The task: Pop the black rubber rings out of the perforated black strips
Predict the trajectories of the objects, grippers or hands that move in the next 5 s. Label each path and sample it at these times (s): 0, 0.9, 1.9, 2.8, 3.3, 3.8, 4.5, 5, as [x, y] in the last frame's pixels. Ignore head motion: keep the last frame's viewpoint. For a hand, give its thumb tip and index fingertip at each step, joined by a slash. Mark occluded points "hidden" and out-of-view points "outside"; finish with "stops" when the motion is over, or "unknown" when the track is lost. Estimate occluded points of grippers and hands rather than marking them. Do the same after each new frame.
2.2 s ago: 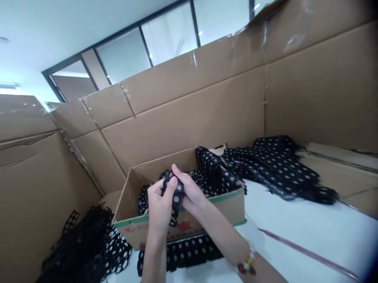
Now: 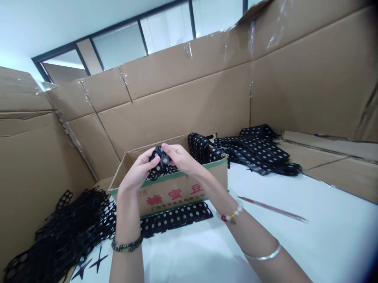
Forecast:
perforated black rubber strip: [159, 160] [165, 163] [162, 162] [164, 157] [167, 161] [162, 159] [142, 145] [158, 153]
left hand: [162, 156]/[165, 152] [171, 156]/[171, 160] [164, 158]/[167, 156] [168, 155]/[167, 160] [168, 156]/[172, 162] [164, 155]/[165, 159] [126, 141]/[130, 144] [161, 148]/[164, 154]
right hand: [161, 143]/[161, 159] [171, 150]/[176, 157] [160, 148]/[161, 163] [177, 134]/[186, 149] [179, 142]/[181, 149] [159, 143]/[157, 162] [173, 138]/[176, 146] [160, 145]/[171, 152]

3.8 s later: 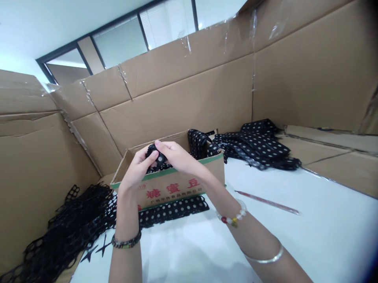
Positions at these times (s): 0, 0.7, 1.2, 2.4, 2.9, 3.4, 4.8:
perforated black rubber strip: [157, 156] [140, 143] [155, 151] [148, 145] [162, 164] [172, 169] [169, 177]
left hand: [159, 152]/[160, 156] [125, 140]/[128, 142] [157, 145]/[160, 151] [125, 139]/[130, 145] [152, 144]/[161, 151] [158, 148]/[162, 159] [163, 147]/[162, 162]
right hand: [154, 142]/[152, 159] [169, 136]/[173, 143] [156, 143]/[167, 149] [174, 135]/[183, 147] [167, 132]/[170, 143] [158, 146]/[163, 158] [153, 144]/[161, 155]

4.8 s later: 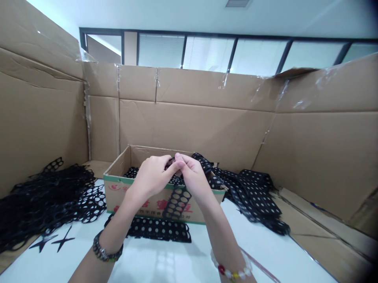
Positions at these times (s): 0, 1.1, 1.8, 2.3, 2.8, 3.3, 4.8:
perforated black rubber strip: [177, 193] [198, 181] [184, 189] [220, 189] [244, 183] [274, 174] hidden
left hand: [183, 161]/[172, 173] [146, 148]/[145, 138] [192, 177]/[177, 184] [139, 140]/[138, 160] unknown
right hand: [176, 153]/[176, 168] [216, 157]/[208, 177] [187, 155]/[190, 180] [218, 148]/[219, 156] unknown

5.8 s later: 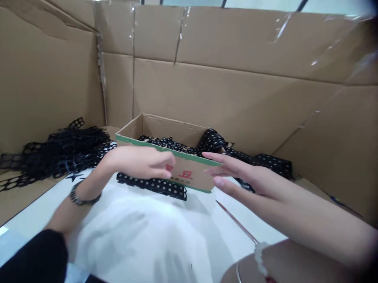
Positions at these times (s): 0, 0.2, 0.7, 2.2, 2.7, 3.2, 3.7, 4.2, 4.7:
perforated black rubber strip: [152, 186] [152, 186] [155, 183] [146, 195] [128, 174] [130, 176] [142, 189] [122, 203] [116, 199]
left hand: [170, 174]/[174, 168] [151, 190]/[155, 179] [146, 180]/[147, 175] [142, 185]/[154, 182] [137, 162]/[142, 166] [139, 171]/[138, 178] [144, 188]/[145, 193] [136, 185]/[134, 178] [144, 211]/[139, 201]
right hand: [215, 174]/[206, 152] [215, 170]/[203, 148] [208, 166]/[202, 148] [191, 171]/[186, 154] unknown

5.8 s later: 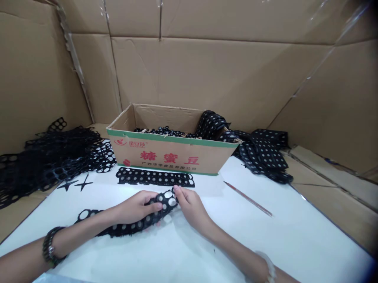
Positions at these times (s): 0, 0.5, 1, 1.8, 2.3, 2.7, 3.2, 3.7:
perforated black rubber strip: [130, 222] [127, 228] [126, 231] [123, 234] [124, 235] [124, 236] [131, 228] [134, 232]
left hand: [166, 204]/[161, 211] [163, 204]/[154, 213] [162, 206]/[158, 212] [161, 204]/[165, 207] [161, 212]/[165, 210] [162, 213]/[160, 216] [162, 204]/[160, 209] [163, 207]/[163, 213]
right hand: [173, 186]/[179, 202] [207, 160]/[202, 171] unknown

